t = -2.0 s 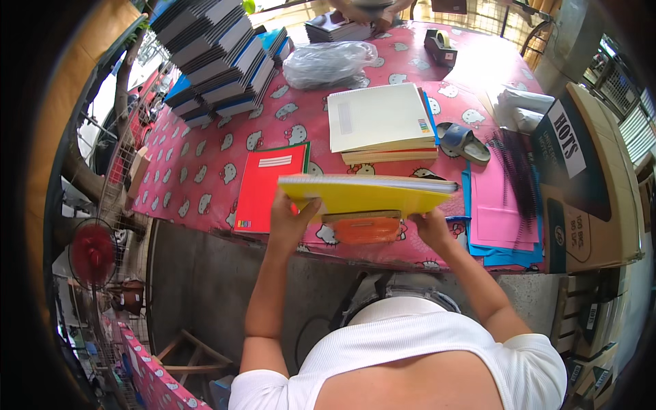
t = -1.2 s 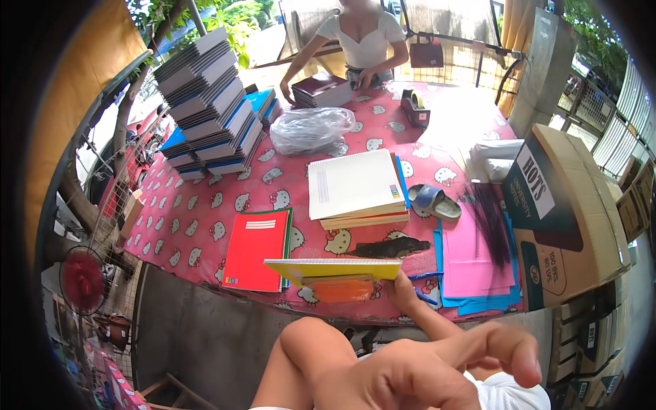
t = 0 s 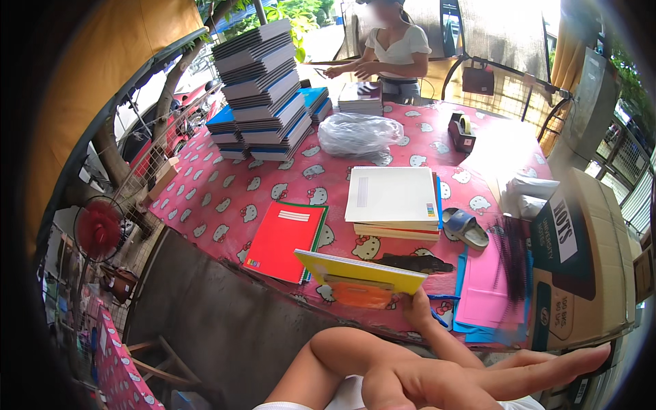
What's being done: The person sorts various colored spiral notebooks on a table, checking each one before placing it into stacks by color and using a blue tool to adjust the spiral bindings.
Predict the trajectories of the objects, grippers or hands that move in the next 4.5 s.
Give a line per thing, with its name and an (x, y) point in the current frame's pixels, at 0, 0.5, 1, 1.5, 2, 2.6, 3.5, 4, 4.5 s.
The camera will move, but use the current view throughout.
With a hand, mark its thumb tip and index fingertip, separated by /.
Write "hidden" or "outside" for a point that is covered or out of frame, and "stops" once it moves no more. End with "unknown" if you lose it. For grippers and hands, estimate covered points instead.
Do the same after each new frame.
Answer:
yellow notebook: (360, 274) (354, 271) (335, 266) (326, 265) (341, 278) (353, 269) (345, 265) (337, 268) (335, 267)
left hand: (349, 396)/outside (418, 381)/outside (410, 210)/(426, 214) (377, 260)/(410, 271) (325, 393)/outside (349, 358)/outside (434, 226)/(446, 231) (394, 208)/(410, 208) (415, 245)/(430, 255)

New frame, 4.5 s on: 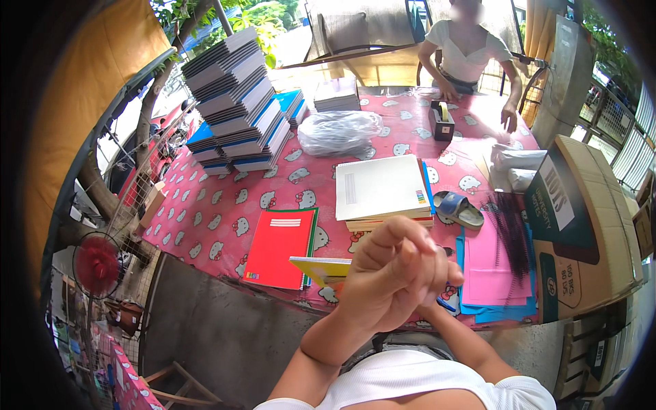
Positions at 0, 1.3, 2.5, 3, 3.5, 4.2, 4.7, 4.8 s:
yellow notebook: (330, 270) (357, 270) stops
black spiral coil: hidden hidden hidden hidden hidden (495, 243) (467, 267) (472, 275)
left hand: (405, 238)/(423, 246) (265, 302)/(270, 305) (318, 305)/(350, 273) outside/(460, 357) outside/(471, 374) outside (432, 262)/(417, 247) (416, 247)/(406, 222)
right hand: (404, 283)/(401, 275) (409, 284)/(407, 274) (500, 214)/(509, 214) (490, 216)/(501, 209) (499, 216)/(504, 212) (487, 214)/(490, 207) (456, 252)/(457, 229) (453, 261)/(448, 237)

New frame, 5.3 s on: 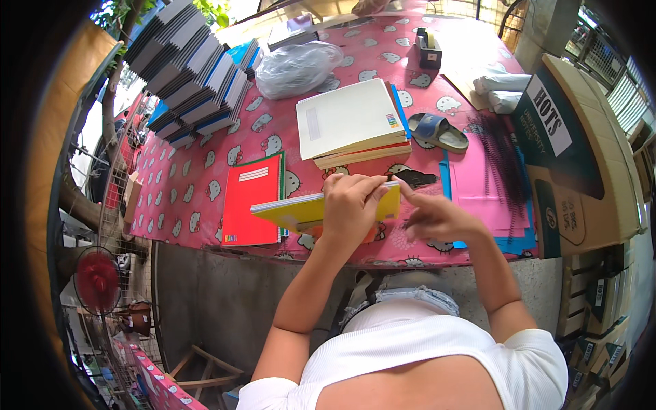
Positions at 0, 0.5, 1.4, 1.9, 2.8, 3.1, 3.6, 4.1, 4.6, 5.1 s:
blue slide sandal: (438, 132) (438, 132) (438, 132) (438, 132) (441, 111) (415, 136) (419, 149) (356, 169) (357, 144) (330, 165)
black spiral coil: (430, 206) (438, 188) (430, 192) (428, 188) (427, 195) (416, 189) (393, 190) (373, 192) (355, 194) (355, 197)
left hand: (387, 189)/(383, 180) (387, 197)/(382, 187) (385, 197)/(381, 186) (376, 197)/(369, 185) (369, 211)/(356, 193) (372, 207)/(361, 196) (368, 204)/(354, 183) (335, 207)/(314, 200) (315, 210)/(296, 202) (297, 213)/(277, 204)
right hand: (409, 227)/(404, 168) (410, 183)/(403, 172) (409, 195)/(398, 187) (409, 186)/(393, 167) (451, 130)/(455, 115) (422, 170)/(403, 147) (406, 177)/(389, 154) (384, 179)/(363, 160) (358, 180)/(340, 164) (338, 188)/(316, 168)

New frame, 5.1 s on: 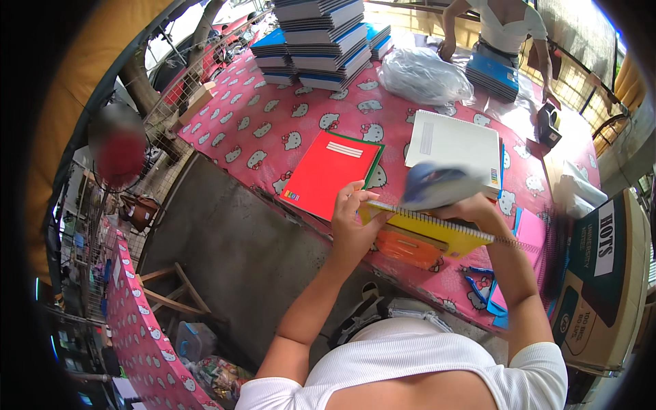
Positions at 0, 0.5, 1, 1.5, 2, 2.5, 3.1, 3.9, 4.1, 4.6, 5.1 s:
yellow notebook: (424, 229) (415, 226) (420, 221) (422, 220) (459, 216) (473, 228) (322, 174) (324, 169) stops
blue slide sandal: (443, 186) (403, 180) (421, 161) (526, 207) stops
blue-handled pliers: (478, 282) (478, 282) (478, 282) (472, 273) (476, 251) (471, 263) (475, 261) (474, 259) (482, 268) stops
black spiral coil: (451, 225) (428, 225) (428, 210) (429, 206) (470, 202) (482, 214) (293, 159) stops
left hand: (388, 209)/(375, 191) (366, 200)/(356, 180) (360, 193)/(358, 178) (366, 183)/(369, 178) (440, 197)/(436, 184) (456, 216)/(460, 206) (272, 171)/(270, 176) outside outside/(398, 373) (365, 399)/(364, 389) (417, 242)/(427, 218)
right hand: (432, 207)/(423, 178) (420, 202)/(406, 180) (446, 175)/(446, 157) (473, 276)/(485, 255) (467, 266)/(487, 246) (473, 249)/(458, 249) (470, 263)/(483, 252) (468, 261)/(484, 248) (474, 255)/(494, 244) (418, 167)/(412, 153) (420, 157)/(409, 151)

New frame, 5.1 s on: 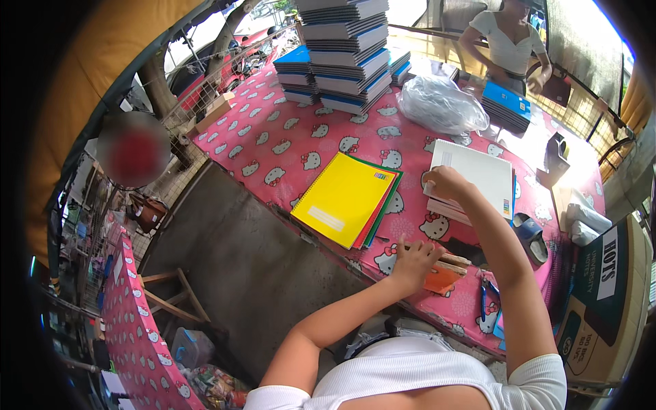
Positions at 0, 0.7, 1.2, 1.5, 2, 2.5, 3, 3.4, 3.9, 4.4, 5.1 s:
white notebook: (474, 176) (467, 164) (494, 177) (482, 171) (486, 175) (490, 173) (485, 173) (482, 171) (483, 173) (478, 231) (454, 244)
left hand: (428, 270)/(440, 247) (448, 213)/(444, 207) (452, 160)/(452, 147) (440, 163)/(435, 150) (438, 156)/(435, 145) (420, 141)/(421, 141) (411, 141)/(413, 142) (403, 139)/(406, 141) (415, 143)/(413, 139) (423, 211)/(417, 192) (403, 231)/(396, 208)
right hand: (434, 188)/(424, 181) (461, 161)/(455, 144) (516, 199)/(529, 181) (498, 209)/(506, 196) (499, 223)/(507, 208) (497, 225)/(506, 208) (495, 223)/(504, 208) (492, 223)/(502, 204) (498, 223)/(507, 208) (479, 273)/(486, 261) (470, 276)/(474, 265)

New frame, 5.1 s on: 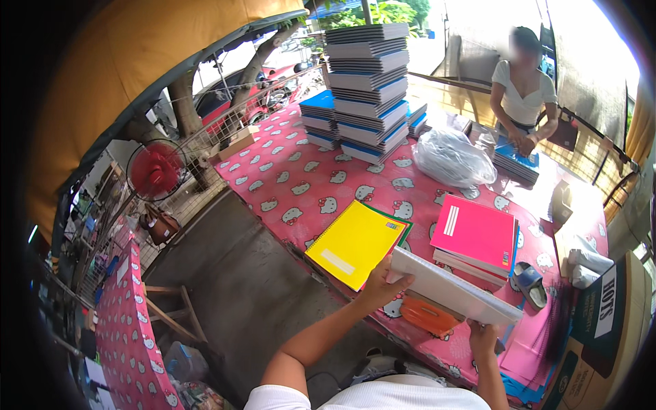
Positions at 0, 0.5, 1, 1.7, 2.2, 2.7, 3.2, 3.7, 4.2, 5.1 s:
white notebook: (453, 290) (445, 290) (435, 287) (440, 289) (439, 288) (436, 288) (435, 288) (430, 287) stops
blue slide sandal: (530, 284) (530, 284) (530, 284) (530, 284) (530, 284) (530, 284) (530, 284) (530, 284) (530, 284) (499, 298)
black spiral coil: hidden hidden (557, 312) (529, 323) (508, 331) (507, 325) (503, 319) (509, 326) (503, 323) (497, 320)
left hand: (409, 278)/(403, 257) (470, 295)/(459, 258) (490, 310)/(485, 305) (490, 307)/(490, 302) (484, 309)/(490, 302) (481, 312)/(488, 306) (483, 309)/(484, 300) (474, 311)/(480, 303) (470, 311)/(476, 295) (466, 309)/(469, 300)
right hand: (469, 321)/(474, 310) (460, 327)/(466, 315) (552, 309)/(561, 312) (527, 312)/(528, 303) (486, 335)/(494, 308) (494, 319)/(496, 310) (496, 315)/(498, 306) (492, 318)/(498, 306) (497, 306)/(499, 297) (495, 306)/(500, 286)

